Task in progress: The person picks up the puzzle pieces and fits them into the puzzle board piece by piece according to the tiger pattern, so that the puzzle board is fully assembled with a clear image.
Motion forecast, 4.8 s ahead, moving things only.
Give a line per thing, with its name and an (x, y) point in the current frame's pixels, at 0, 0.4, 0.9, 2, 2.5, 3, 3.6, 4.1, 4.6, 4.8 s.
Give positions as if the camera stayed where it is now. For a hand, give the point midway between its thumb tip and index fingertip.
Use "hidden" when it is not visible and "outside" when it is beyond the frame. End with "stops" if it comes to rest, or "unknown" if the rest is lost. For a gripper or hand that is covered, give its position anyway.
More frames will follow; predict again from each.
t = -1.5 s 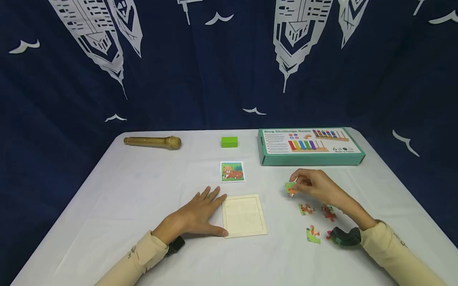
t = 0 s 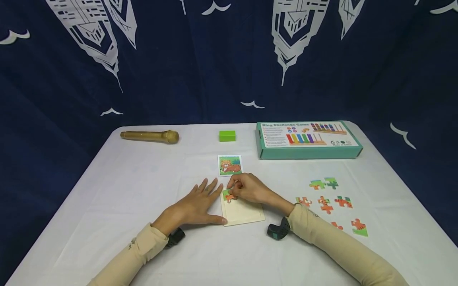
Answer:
right hand: (236, 192) (234, 191) (233, 191) (298, 176) (316, 180) (322, 187) (325, 186) (327, 185) (332, 180) (327, 176)

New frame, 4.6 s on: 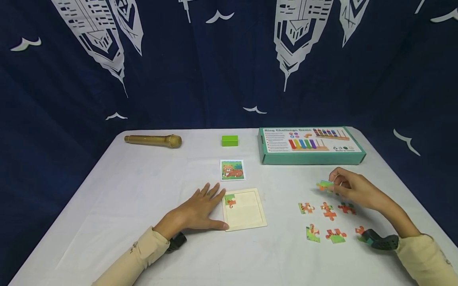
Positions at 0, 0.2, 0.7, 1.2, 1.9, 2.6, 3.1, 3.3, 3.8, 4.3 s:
green and orange edge puzzle piece: (325, 185) (320, 182) (297, 177) (273, 177) (245, 192) (240, 196) stops
right hand: (335, 185) (330, 181) (306, 176) (282, 175) (255, 189) (249, 194) stops

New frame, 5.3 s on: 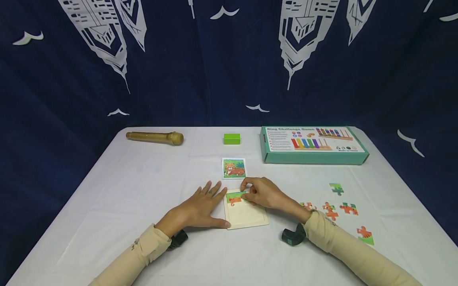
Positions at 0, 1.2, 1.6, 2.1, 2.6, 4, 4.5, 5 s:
right hand: (247, 195) (252, 198) (250, 199) (249, 198) (266, 189) (341, 178) (341, 187) (340, 189)

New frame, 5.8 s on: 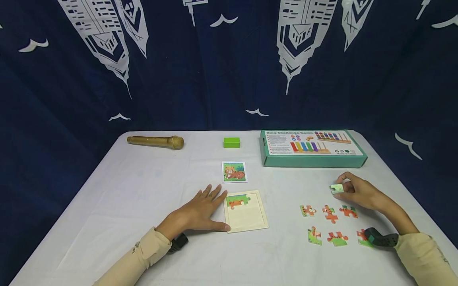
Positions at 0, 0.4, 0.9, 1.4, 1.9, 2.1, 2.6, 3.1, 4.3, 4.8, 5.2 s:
green corner puzzle piece: (337, 189) (334, 188) (330, 186) (321, 182) (302, 179) (290, 181) (271, 184) (257, 194) (251, 199) stops
right hand: (341, 189) (339, 188) (337, 183) (328, 181) (309, 179) (297, 179) (278, 184) (264, 193) (258, 200) stops

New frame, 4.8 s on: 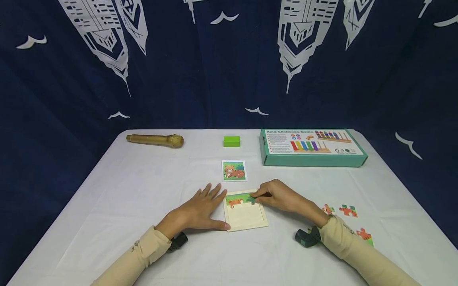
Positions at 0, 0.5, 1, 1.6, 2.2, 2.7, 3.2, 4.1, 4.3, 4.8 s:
right hand: (258, 199) (258, 199) (258, 197) (258, 196) (282, 192) (303, 195) (310, 201) (313, 207) (314, 207) (311, 202)

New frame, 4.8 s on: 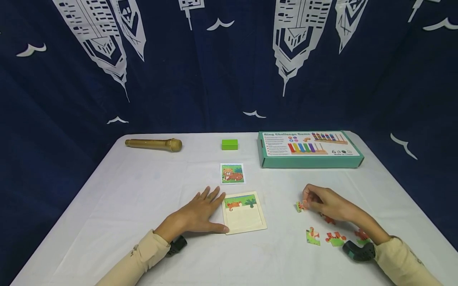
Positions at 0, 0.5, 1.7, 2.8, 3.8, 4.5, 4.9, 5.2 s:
tiger face puzzle piece: (301, 206) (283, 197) (242, 206) (233, 210) stops
right hand: (309, 203) (290, 195) (251, 201) (240, 209) (241, 213) stops

